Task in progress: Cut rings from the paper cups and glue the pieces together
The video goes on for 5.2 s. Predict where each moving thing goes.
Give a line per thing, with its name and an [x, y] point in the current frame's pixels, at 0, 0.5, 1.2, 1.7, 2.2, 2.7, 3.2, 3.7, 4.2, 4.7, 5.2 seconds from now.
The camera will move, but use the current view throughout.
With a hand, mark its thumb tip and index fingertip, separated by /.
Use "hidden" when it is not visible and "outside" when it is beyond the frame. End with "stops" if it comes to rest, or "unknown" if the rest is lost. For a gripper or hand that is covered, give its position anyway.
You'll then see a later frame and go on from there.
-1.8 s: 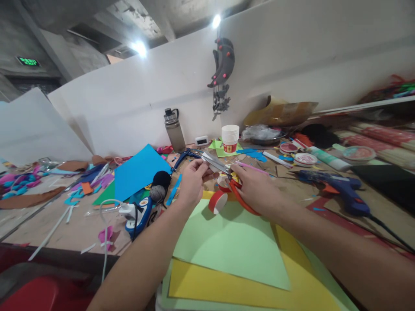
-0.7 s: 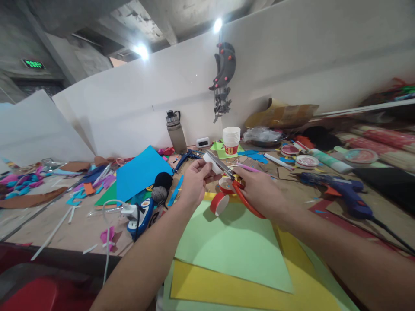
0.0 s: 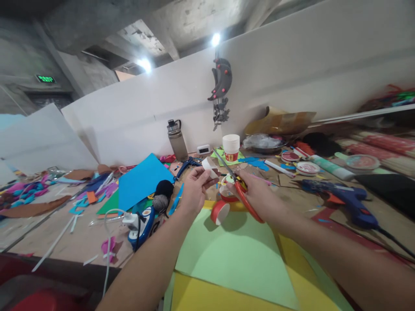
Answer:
red and yellow handled scissors: [236, 180] [231, 184] [231, 183] [231, 183] [232, 184] [233, 184] [234, 183] [246, 172] [253, 169] [246, 174] [230, 182]
white paper cup ring strip: [209, 167] [207, 166] [207, 168] [206, 166] [207, 167] [206, 167] [201, 164] [218, 166] [230, 173] [225, 170] [207, 165]
left hand: [212, 169]/[209, 170] [210, 169]/[207, 170] [208, 169]/[207, 170] [209, 169]/[204, 169] [213, 171]/[206, 172] [212, 170]/[206, 171] [207, 167]/[203, 169] [220, 182]/[220, 182] [226, 185]/[231, 179] [226, 178]/[224, 182] [212, 169]/[207, 171]
right hand: [229, 184]/[231, 182] [225, 191]/[227, 183] [225, 190]/[230, 186] [225, 190]/[226, 181] [226, 191]/[227, 186] [225, 191]/[232, 190] [227, 188]/[231, 188] [230, 177]/[233, 172] [233, 175]/[237, 166] [230, 179]/[230, 169] [226, 190]/[224, 180]

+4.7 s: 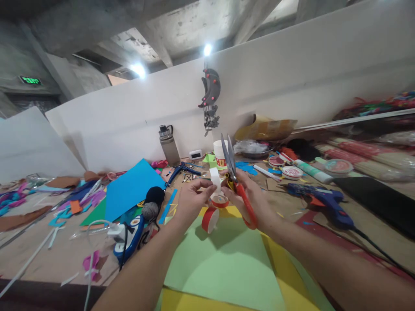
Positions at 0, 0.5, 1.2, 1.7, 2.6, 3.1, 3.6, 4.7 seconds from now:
red and yellow handled scissors: [235, 181] [221, 188] [221, 189] [221, 189] [221, 190] [221, 191] [222, 191] [237, 172]
white paper cup ring strip: [215, 177] [197, 172] [193, 173] [194, 172] [192, 173] [192, 173] [191, 172] [212, 177]
left hand: [216, 185]/[214, 188] [202, 176]/[197, 177] [195, 174]/[195, 176] [202, 177]/[197, 178] [201, 176]/[197, 176] [197, 175]/[195, 177] [199, 176]/[196, 174] [204, 182]/[204, 181]
right hand: [219, 186]/[220, 175] [217, 196]/[215, 187] [218, 197]/[219, 193] [216, 197]/[215, 187] [217, 198]/[219, 193] [216, 198]/[218, 192] [217, 197]/[219, 192] [224, 176]/[232, 180]

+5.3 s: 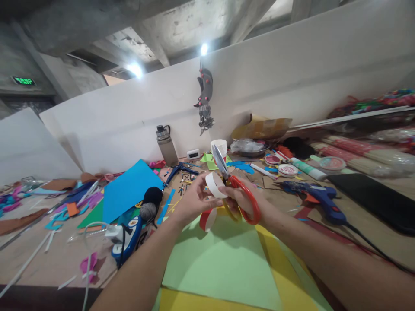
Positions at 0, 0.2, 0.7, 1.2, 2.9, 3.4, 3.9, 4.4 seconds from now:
red and yellow handled scissors: [229, 180] [227, 180] [231, 181] hidden hidden [219, 189] stops
white paper cup ring strip: [215, 185] [211, 183] [198, 177] [195, 179] [207, 174] [187, 166] [191, 169] [192, 169]
left hand: [223, 202]/[216, 175] [217, 193]/[212, 175] [205, 180]/[198, 173] [203, 182]/[197, 173] [208, 181]/[204, 183] [187, 170]/[189, 170] [191, 172]/[192, 174] [191, 173]/[193, 175]
right hand: [215, 187]/[223, 191] [214, 186]/[222, 192] [226, 188]/[229, 179] unknown

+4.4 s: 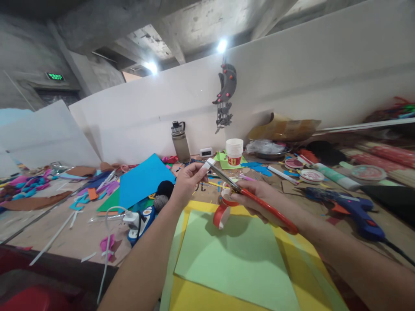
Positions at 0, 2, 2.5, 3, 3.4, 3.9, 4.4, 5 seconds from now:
red and yellow handled scissors: [237, 187] hidden [253, 200] stops
white paper cup ring strip: [209, 164] [210, 167] [216, 183] [220, 185] [221, 185] [226, 176] stops
left hand: [208, 168]/[208, 170] [202, 171]/[203, 175] [211, 184]/[213, 188] [217, 183]/[218, 184] [225, 188]/[225, 190] [219, 182]/[222, 182] stops

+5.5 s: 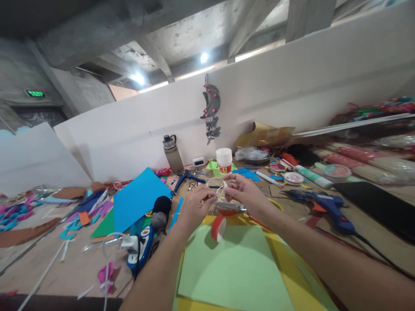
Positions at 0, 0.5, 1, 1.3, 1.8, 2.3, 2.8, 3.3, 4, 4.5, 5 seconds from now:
white paper cup ring strip: [221, 188] [222, 191] [222, 192] [221, 193] [210, 188] [216, 189] [217, 190] [218, 191] [220, 190] [218, 186] [216, 184]
left hand: [216, 197]/[217, 197] [212, 195]/[214, 197] [213, 197]/[216, 197] [211, 197]/[213, 198] [206, 192]/[204, 194] [208, 192]/[211, 192] [210, 191]/[214, 190] [210, 190]/[212, 195] [220, 194]/[220, 197] [222, 198]/[223, 195] [218, 193]/[218, 196]
right hand: [222, 187]/[223, 180] [224, 188]/[224, 178] [220, 197]/[216, 177] [220, 196]/[217, 178] [220, 202]/[216, 196] [218, 202]/[216, 172] [213, 206]/[211, 177] [215, 199]/[211, 180] [224, 187]/[219, 178] [222, 190]/[220, 178] [225, 183]/[226, 176]

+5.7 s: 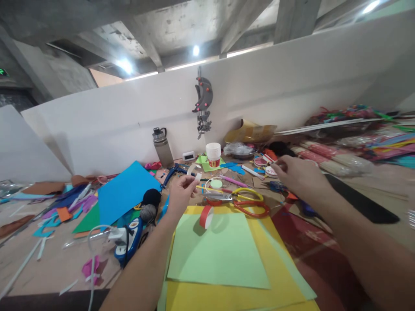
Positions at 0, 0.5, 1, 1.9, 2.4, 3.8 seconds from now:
blue hot glue gun: [289, 190] [293, 189] [294, 159] [230, 167] [229, 170] [232, 171]
right hand: [271, 165]/[275, 169] [295, 195]/[299, 196] [276, 172]/[281, 169] [228, 182]/[227, 183] [228, 183]/[226, 181] [229, 183]/[229, 186]

